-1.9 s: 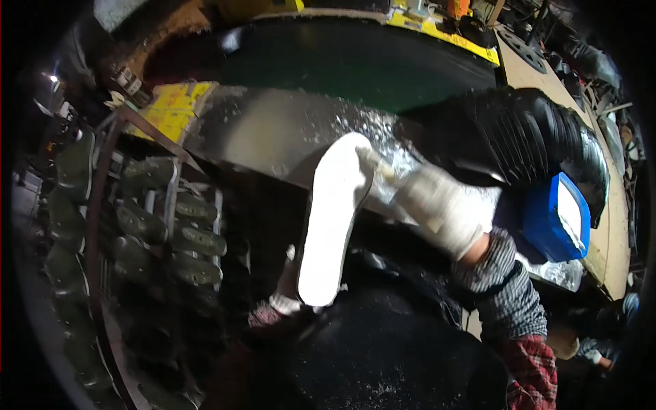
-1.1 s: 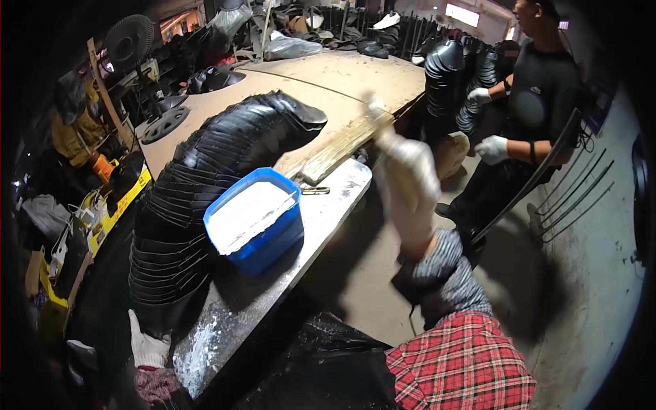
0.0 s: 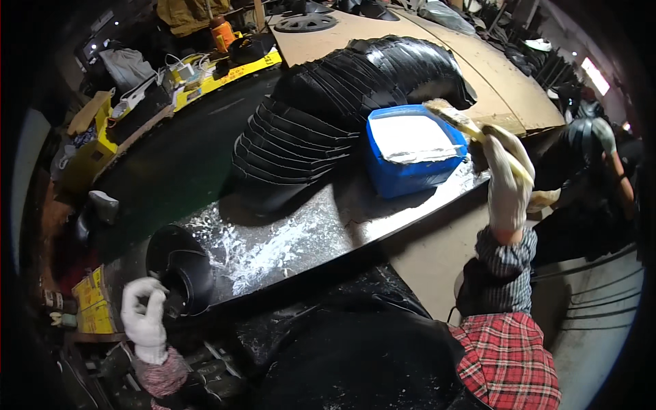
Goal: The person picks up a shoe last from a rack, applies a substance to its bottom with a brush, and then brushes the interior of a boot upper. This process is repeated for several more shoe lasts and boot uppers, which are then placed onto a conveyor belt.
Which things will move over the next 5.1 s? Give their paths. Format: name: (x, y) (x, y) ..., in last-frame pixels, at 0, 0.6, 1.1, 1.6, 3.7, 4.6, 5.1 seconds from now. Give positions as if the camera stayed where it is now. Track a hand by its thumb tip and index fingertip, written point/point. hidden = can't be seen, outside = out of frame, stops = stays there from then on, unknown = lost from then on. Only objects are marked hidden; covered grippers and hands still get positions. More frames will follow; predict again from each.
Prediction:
wooden-handled glue brush: (472, 130) (462, 154) (479, 176) (392, 187) (312, 253) (265, 325) (283, 360)
black boot upper: (179, 269) (154, 258) (197, 257) (220, 295) (101, 229) stops
left hand: (167, 295)/(155, 281) (158, 292)/(151, 282) (220, 287)/(221, 277) (233, 315)/(234, 309) (144, 252)/(155, 245) unknown
right hand: (482, 145)/(476, 136) (453, 151)/(455, 146) (472, 169)/(474, 163) (418, 197)/(408, 176) (333, 253)/(329, 243) (284, 319)/(271, 312) (308, 367)/(288, 354)

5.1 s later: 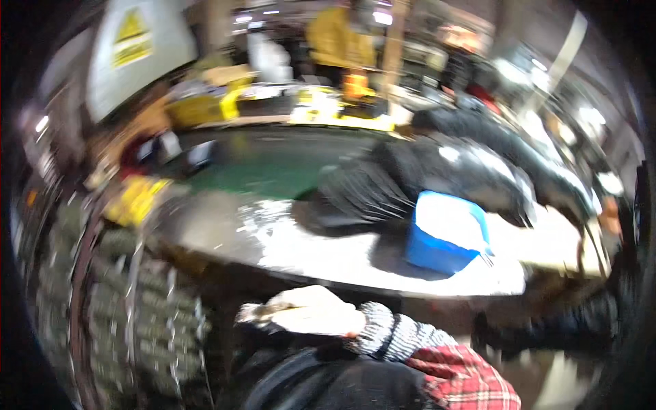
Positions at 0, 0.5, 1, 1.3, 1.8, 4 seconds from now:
wooden-handled glue brush: (269, 311) (504, 221) (478, 231) (348, 235) (257, 268) (474, 256)
green shoe last with white insole: (129, 332) (206, 243) (222, 280) (252, 284) (271, 289) (224, 152)
right hand: (281, 326)/(274, 312) (505, 239)/(512, 227) (487, 224)/(484, 227) (369, 241)/(366, 238) (270, 243)/(272, 244) (470, 271)/(478, 258)

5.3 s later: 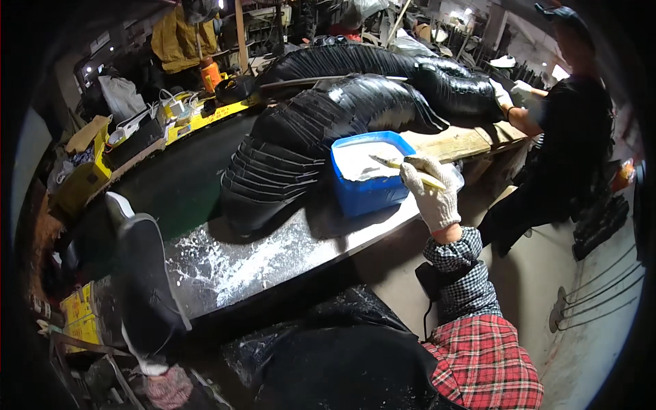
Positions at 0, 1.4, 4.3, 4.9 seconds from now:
wooden-handled glue brush: (408, 170) (238, 313) (387, 156) (201, 260)
black boot upper: (147, 287) (187, 277) (115, 224) (115, 224)
green shoe last with white insole: hidden hidden (184, 299) (244, 315)
left hand: (137, 301)/(130, 290) (176, 305)/(186, 314) (177, 363)/(199, 328) (214, 356)/(239, 337)
right hand: (407, 173)/(408, 168) (247, 313)/(240, 309) (399, 145)/(403, 146) (204, 262)/(203, 258)

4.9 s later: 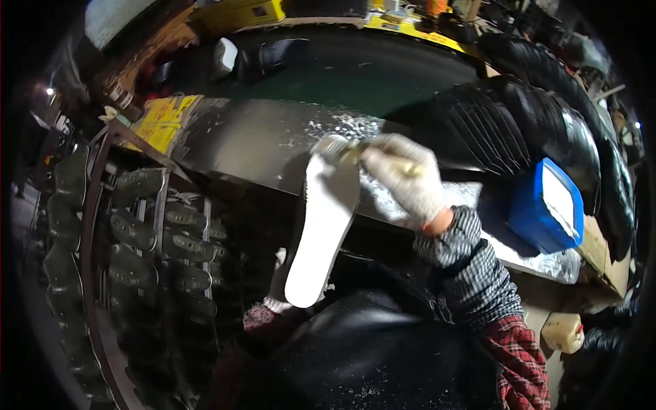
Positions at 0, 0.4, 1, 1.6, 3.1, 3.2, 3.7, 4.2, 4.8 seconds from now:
wooden-handled glue brush: (364, 156) (371, 133) (357, 298) (357, 162) (588, 242) (577, 246) (377, 119) (237, 248) (459, 154)
green shoe last with white insole: (323, 220) (336, 219) (339, 206) (319, 228) (267, 52) stops
black boot upper: hidden hidden hidden hidden (268, 181) (275, 201) (282, 187) (304, 152) (293, 182)
left hand: (276, 246)/(318, 247) (279, 241)/(325, 242) (281, 237)/(323, 235) (265, 247)/(307, 242) (210, 204)/(227, 195) (223, 226)/(251, 227) (284, 211)/(286, 190) (307, 198)/(317, 182) (291, 200)/(300, 182)
right hand: (369, 160)/(366, 155) (381, 127)/(381, 133) (385, 291)/(377, 277) (377, 188)/(370, 168) (591, 233)/(587, 235) (584, 243)/(580, 244) (391, 140)/(388, 129) (259, 275)/(248, 237) (484, 167)/(475, 158)

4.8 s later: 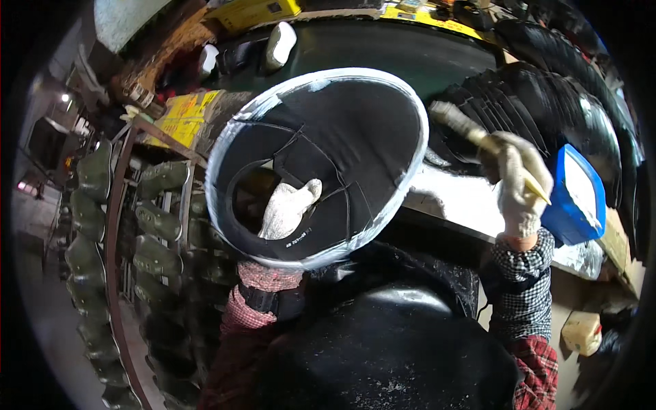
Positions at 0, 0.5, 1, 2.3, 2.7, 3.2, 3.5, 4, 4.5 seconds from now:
wooden-handled glue brush: (480, 137) (447, 195) (413, 214) (606, 278) (600, 287) (604, 299) (597, 287) (593, 282) (585, 270)
black boot upper: (318, 166) (337, 69) (309, 54) stops
green shoe last with white insole: hidden hidden hidden (366, 224) (362, 226) (361, 221) (360, 219) (359, 212) (359, 213)
left hand: (316, 184)/(325, 167) (353, 106)/(346, 99) (83, 374)/(81, 381) (334, 226)/(382, 203) (329, 225)/(383, 206) (327, 220)/(375, 207) (325, 225)/(370, 213) (322, 222)/(367, 210) (321, 221)/(368, 211)
right hand: (505, 149)/(496, 141) (468, 208)/(466, 198) (434, 214)/(428, 208) (610, 298)/(614, 286) (606, 315)/(609, 298) (608, 323)/(610, 305) (603, 307)/(605, 293) (600, 302)/(603, 288) (593, 291)/(594, 277)

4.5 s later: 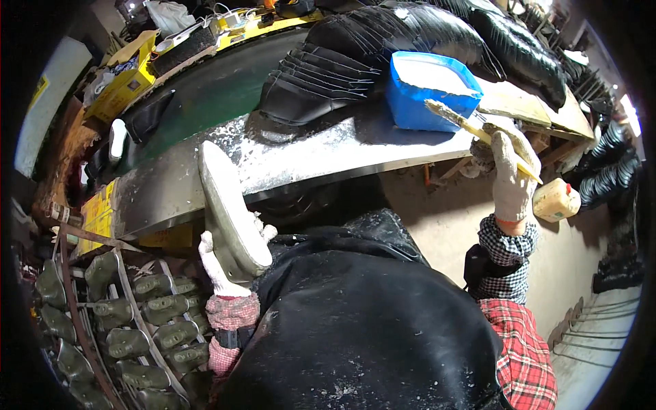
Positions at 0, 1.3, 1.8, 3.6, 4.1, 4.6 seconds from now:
wooden-handled glue brush: (473, 128) (459, 135) (471, 147) (219, 146) (255, 238) (233, 256)
left hand: (205, 234)/(241, 209) (205, 227)/(241, 200) (205, 225)/(244, 201) (223, 240)/(254, 229) (218, 234)/(241, 216) (240, 246)/(247, 223)
right hand: (497, 138)/(489, 128) (477, 140)/(472, 130) (488, 150)/(483, 140) (214, 145)/(220, 148) (263, 223)/(262, 225) (251, 225)/(245, 215)

